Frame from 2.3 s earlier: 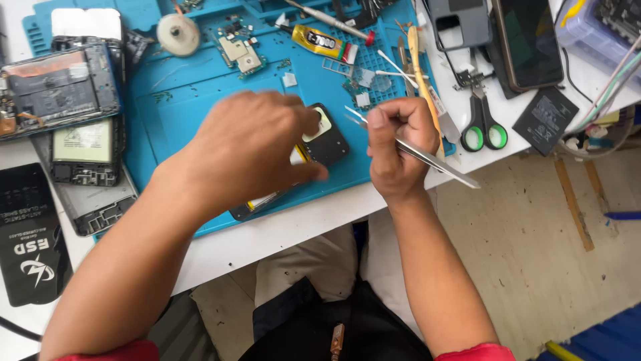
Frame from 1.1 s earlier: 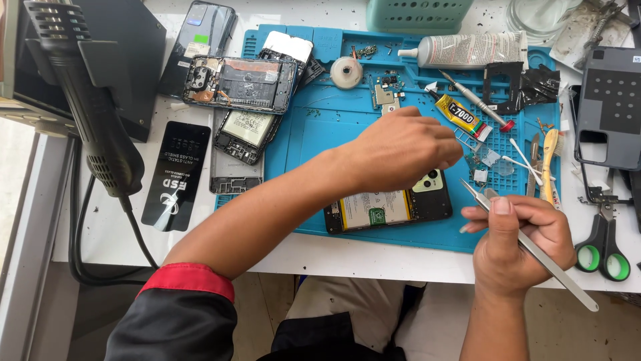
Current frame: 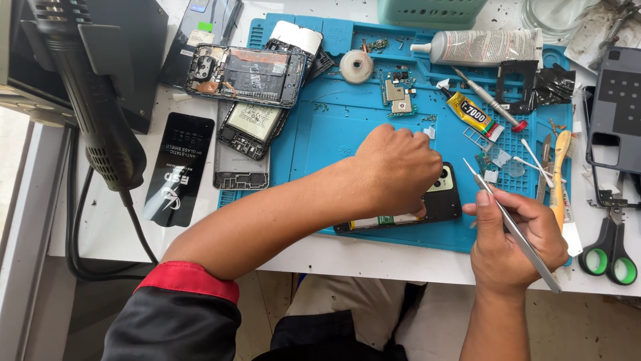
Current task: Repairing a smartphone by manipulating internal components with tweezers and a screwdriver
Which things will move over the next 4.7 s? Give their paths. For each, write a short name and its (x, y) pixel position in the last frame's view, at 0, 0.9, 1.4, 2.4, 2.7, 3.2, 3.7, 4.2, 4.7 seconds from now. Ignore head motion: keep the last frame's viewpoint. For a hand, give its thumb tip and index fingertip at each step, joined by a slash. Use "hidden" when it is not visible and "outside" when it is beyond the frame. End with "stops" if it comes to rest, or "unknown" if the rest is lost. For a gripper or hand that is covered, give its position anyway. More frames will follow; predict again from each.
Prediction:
metal tweezers: (513, 228) (498, 249) (493, 242) (491, 234) (496, 231) (496, 235) (502, 230) (509, 241) (498, 234)
left hand: (423, 216)/(418, 175) (415, 216)/(419, 164) (418, 210)/(423, 166) (416, 189)/(424, 172) (417, 189)/(419, 175) (428, 183)/(430, 180) (418, 200)/(420, 176) (427, 216)/(422, 173) (427, 210)/(426, 170)
right hand: (485, 190)/(496, 194) (478, 206)/(474, 205) (477, 204)/(472, 204) (470, 193)/(468, 194) (472, 196)/(475, 191) (467, 190)/(472, 201) (473, 187)/(480, 200) (481, 191)/(485, 202) (474, 191)/(474, 200)

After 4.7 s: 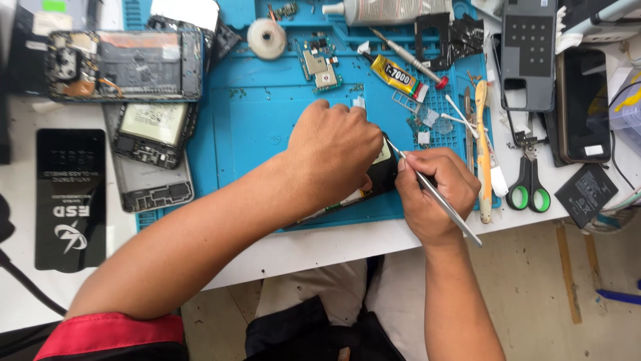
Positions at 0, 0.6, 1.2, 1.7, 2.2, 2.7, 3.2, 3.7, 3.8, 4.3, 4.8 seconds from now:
right hand: (407, 155)/(408, 164) (406, 155)/(408, 164) (409, 155)/(411, 161) (413, 155)/(413, 162) (429, 153)/(419, 159) (414, 151)/(415, 154) (425, 151)/(422, 152) (413, 155)/(421, 158) (411, 154)/(418, 164) (403, 154)/(410, 169) (417, 149)/(420, 161)

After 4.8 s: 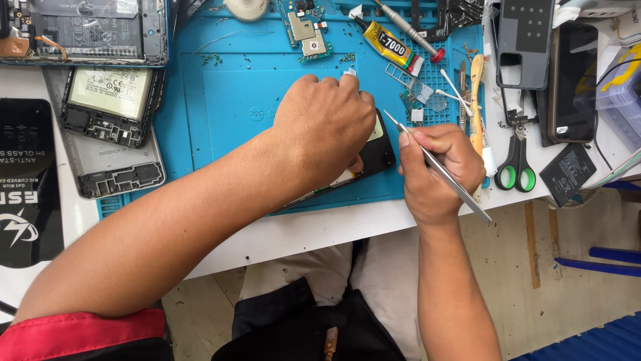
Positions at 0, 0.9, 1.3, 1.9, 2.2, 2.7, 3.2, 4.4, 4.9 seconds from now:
metal tweezers: (438, 166) (433, 168) (434, 168) (433, 172) (425, 171) (437, 156) (443, 164) (431, 170) (458, 242)
left hand: (357, 168)/(350, 111) (359, 167)/(349, 111) (359, 164)/(350, 112) (359, 168)/(350, 111) (360, 168)/(351, 113) (365, 167)/(342, 124) (374, 104)/(351, 114) (417, 278)/(441, 221) (518, 315)/(488, 305)
right hand: (413, 129)/(415, 141) (406, 130)/(411, 144) (406, 130)/(412, 142) (408, 133)/(414, 147) (398, 130)/(402, 144) (403, 129)/(415, 136) (421, 131)/(426, 140) (409, 141)/(430, 143) (537, 230)/(560, 180)

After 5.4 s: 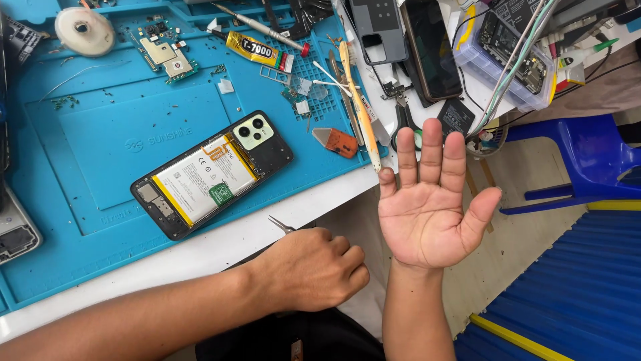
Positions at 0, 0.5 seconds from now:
left hand: (355, 272)/(343, 275) (335, 253)/(330, 258)
right hand: (496, 193)/(454, 138) (394, 219)/(383, 220)

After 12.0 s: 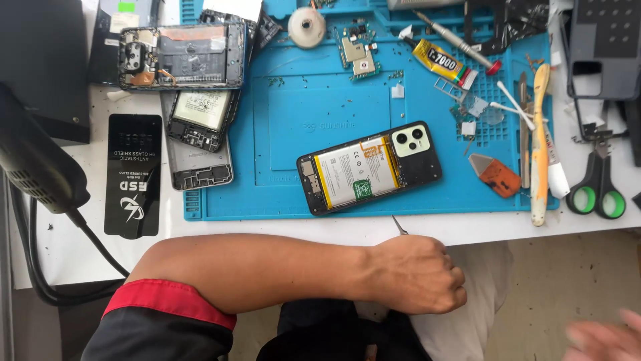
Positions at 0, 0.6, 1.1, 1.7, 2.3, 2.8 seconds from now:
left hand: (443, 278)/(436, 288) (440, 280)/(437, 286) (446, 284)/(437, 285) (450, 292)/(440, 288) stops
right hand: (621, 313)/(587, 307) (486, 255)/(497, 237) (467, 273)/(506, 263) (500, 287)/(516, 294) (500, 286)/(517, 302) (498, 286)/(515, 291)

